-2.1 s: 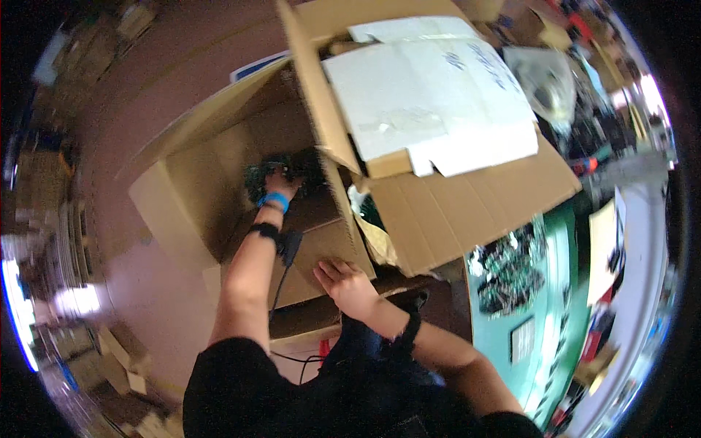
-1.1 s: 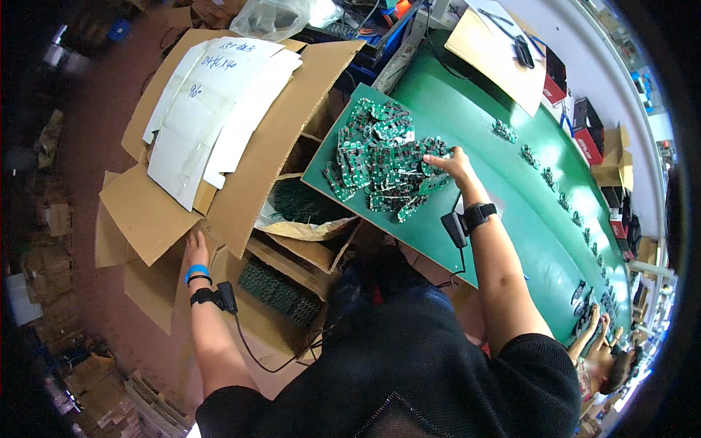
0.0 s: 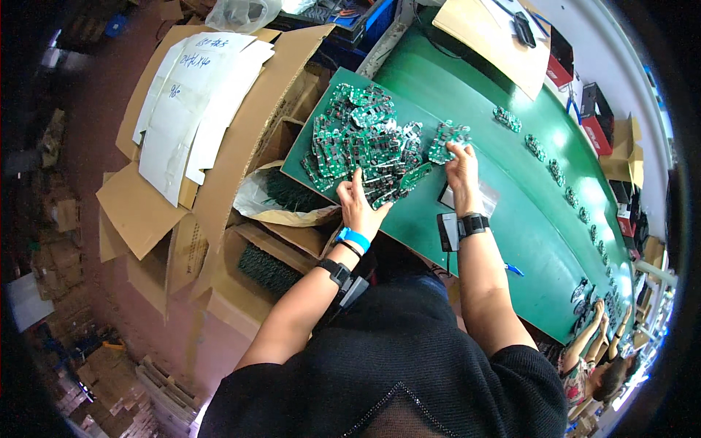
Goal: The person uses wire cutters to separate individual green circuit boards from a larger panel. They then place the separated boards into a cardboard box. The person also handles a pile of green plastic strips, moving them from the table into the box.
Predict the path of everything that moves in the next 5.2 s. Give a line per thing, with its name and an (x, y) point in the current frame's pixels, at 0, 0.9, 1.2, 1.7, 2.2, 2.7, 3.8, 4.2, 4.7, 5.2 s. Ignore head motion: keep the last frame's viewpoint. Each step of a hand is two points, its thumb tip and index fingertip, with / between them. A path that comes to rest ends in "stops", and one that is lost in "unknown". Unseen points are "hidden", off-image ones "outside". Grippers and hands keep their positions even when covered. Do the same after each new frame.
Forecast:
bunch of green circuit boards: (394, 177) (404, 176) (406, 173) (412, 185) (414, 172) (440, 173) (239, 310) (151, 341) (175, 252) (206, 235)
large open cardboard box: (159, 257) (159, 257) (159, 257) (159, 257) (159, 257) (159, 257) (159, 257) (149, 254) (171, 263) (176, 259)
left hand: (387, 204)/(355, 167) (392, 205)/(375, 183) (397, 205)/(379, 180) (406, 202)/(402, 176) (410, 188)/(405, 159) (428, 178)/(421, 155) (248, 313)/(252, 280) (151, 347)/(149, 326) (171, 247)/(173, 241) (209, 231)/(207, 250)
right hand: (449, 143)/(456, 137) (433, 185)/(409, 146) (431, 187)/(415, 150) (442, 193)/(423, 160) (469, 172)/(469, 149) (440, 192)/(453, 165) (304, 253)/(299, 249) (177, 236)/(186, 237) (244, 262)/(242, 262) (258, 271)/(257, 272)

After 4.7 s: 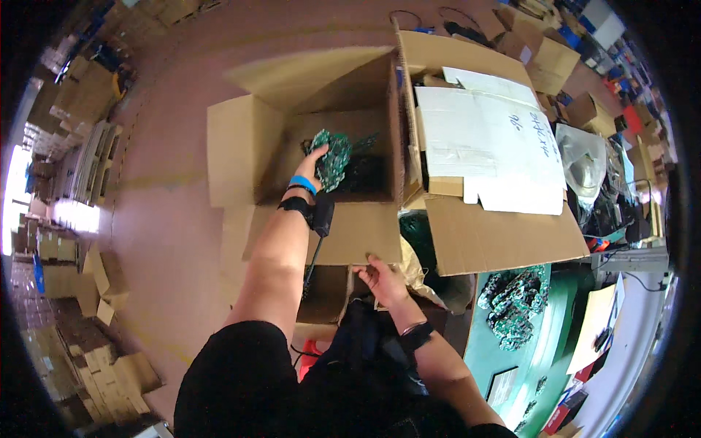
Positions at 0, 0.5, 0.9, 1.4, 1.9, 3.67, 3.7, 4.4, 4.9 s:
bunch of green circuit boards: hidden hidden (511, 326) (511, 326) (511, 326) (508, 338) (509, 338) (512, 345) (511, 345)
large open cardboard box: (318, 159) (325, 163) (315, 161) (300, 141) (330, 150) stops
left hand: (327, 145)/(332, 144) (334, 171)/(307, 173) (362, 216)/(354, 207) (354, 161)/(342, 156) (449, 304)/(446, 296) (499, 328)/(493, 328) (500, 329)/(495, 329) (500, 341)/(500, 341) (505, 341)/(504, 341)
right hand: (372, 259)/(367, 255) (368, 276)/(361, 273) (362, 274)/(351, 273) (475, 354)/(466, 347) (510, 327)/(533, 322) (502, 337)/(522, 338) (501, 337)/(522, 338) (512, 355)/(525, 345) (512, 355)/(522, 344)

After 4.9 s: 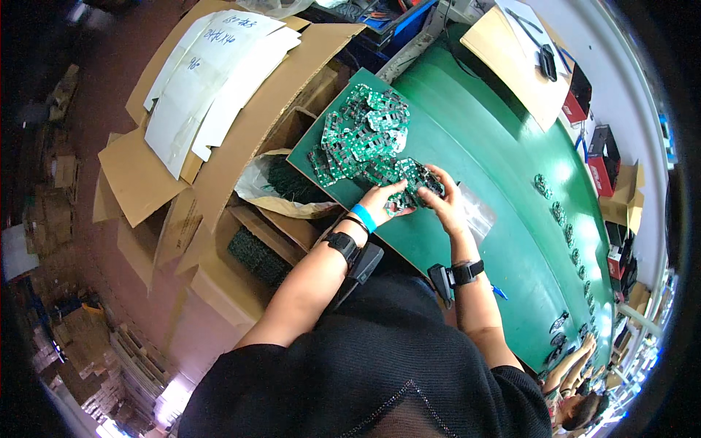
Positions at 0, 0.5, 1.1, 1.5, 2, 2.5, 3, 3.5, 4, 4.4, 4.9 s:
bunch of green circuit boards: (405, 183) (410, 181) (414, 178) (408, 182) (213, 272) (124, 258) (193, 202) (196, 225) hidden hidden hidden
large open cardboard box: (148, 232) (148, 232) (148, 232) (148, 232) (148, 232) (135, 224) (161, 226) (166, 226) (144, 231) (149, 234) (149, 234)
left hand: (404, 181)/(409, 179) (403, 182)/(406, 175) (419, 188)/(421, 173) (407, 182)/(411, 174) (214, 282)/(231, 240) (120, 260)/(121, 252) (196, 182)/(193, 188) (200, 186)/(197, 187) (190, 207)/(186, 203) (224, 244)/(214, 234) (344, 160)/(316, 152)
right hand: (422, 188)/(430, 165) (460, 167)/(453, 165) (428, 172)/(436, 168) (447, 173)/(443, 159) (302, 267)/(290, 253) (189, 211)/(191, 212) (237, 250)/(237, 251) (243, 260)/(244, 265) (265, 259)/(267, 257) (401, 108)/(417, 92) (388, 116)/(400, 91)

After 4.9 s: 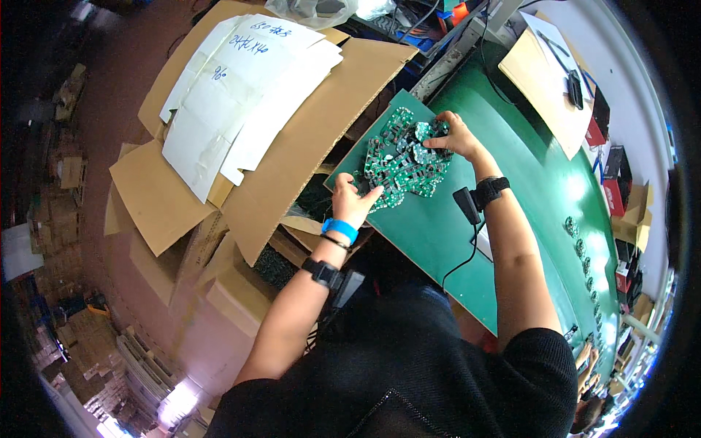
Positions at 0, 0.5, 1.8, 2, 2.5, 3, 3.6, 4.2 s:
bunch of green circuit boards: (378, 184) (380, 179) (365, 176) (373, 171) (365, 178) (383, 200) (241, 318) (173, 236)
left hand: (380, 190)/(350, 178) (390, 185)/(377, 188) (364, 171)/(356, 159) (381, 156)/(368, 148) (351, 169)/(358, 162) (375, 202)/(386, 187) (230, 330)/(235, 311) (161, 232)/(168, 227)
right hand: (426, 145)/(436, 117) (445, 155)/(453, 133) (413, 187)/(436, 181) (411, 188)/(436, 177) (421, 192)/(428, 188) (404, 206)/(407, 195) (226, 286)/(226, 261) (251, 266)/(250, 264)

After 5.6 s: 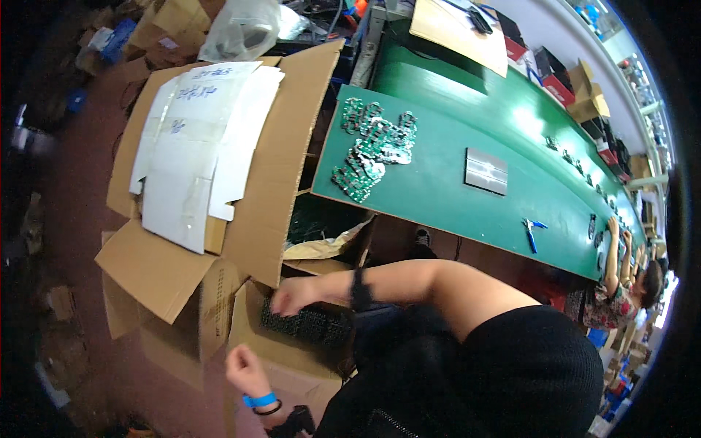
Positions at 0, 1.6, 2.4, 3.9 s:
green circuit board: hidden hidden (518, 118) (537, 133)
green circuit board: hidden (382, 109) (453, 126) (500, 111)
left hand: (243, 346)/(242, 345) (385, 121)/(378, 106) (438, 115)/(434, 110) (357, 130)/(355, 131)
right hand: (287, 317)/(275, 314) (453, 164)/(447, 157) (514, 116)/(512, 109) (498, 123)/(503, 112)

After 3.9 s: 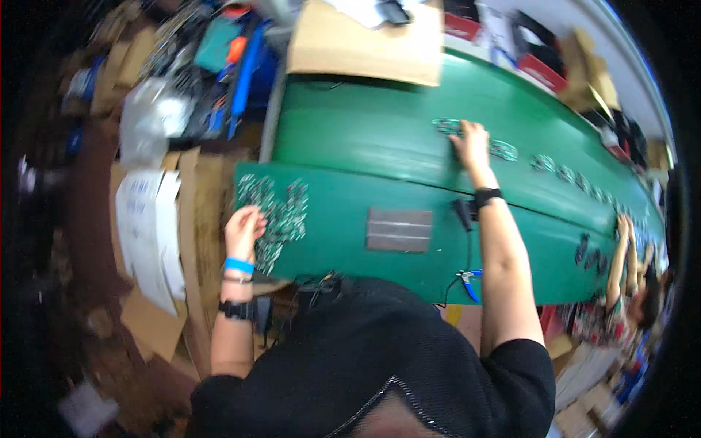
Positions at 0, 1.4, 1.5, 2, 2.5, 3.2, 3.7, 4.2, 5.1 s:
blue-handled wire cutters: (469, 281) (469, 281) (469, 281) (420, 271) (370, 270) (368, 267) (368, 267) (368, 267) hidden
green circuit board: (261, 222) (402, 112) (402, 112) (402, 112) (402, 112) (402, 112) (402, 112) (402, 112) hidden
green circuit board: hidden hidden hidden (288, 225) (293, 206) (348, 99) (341, 107) (341, 107) hidden
left hand: (255, 211)/(257, 208) (372, 103)/(362, 103) (341, 117)/(341, 119) (291, 228)/(283, 202) (297, 217)/(294, 193) (354, 112)/(353, 85) (306, 224)/(304, 228) (313, 329)/(316, 336) (293, 347)/(297, 349)
right hand: (453, 137)/(462, 122) (462, 264)/(470, 244) (468, 294)/(487, 262) (432, 286)/(438, 261) (381, 281)/(387, 254) (421, 296)/(422, 294) (420, 260)/(422, 256) (359, 307)/(352, 303) (280, 344)/(274, 341)

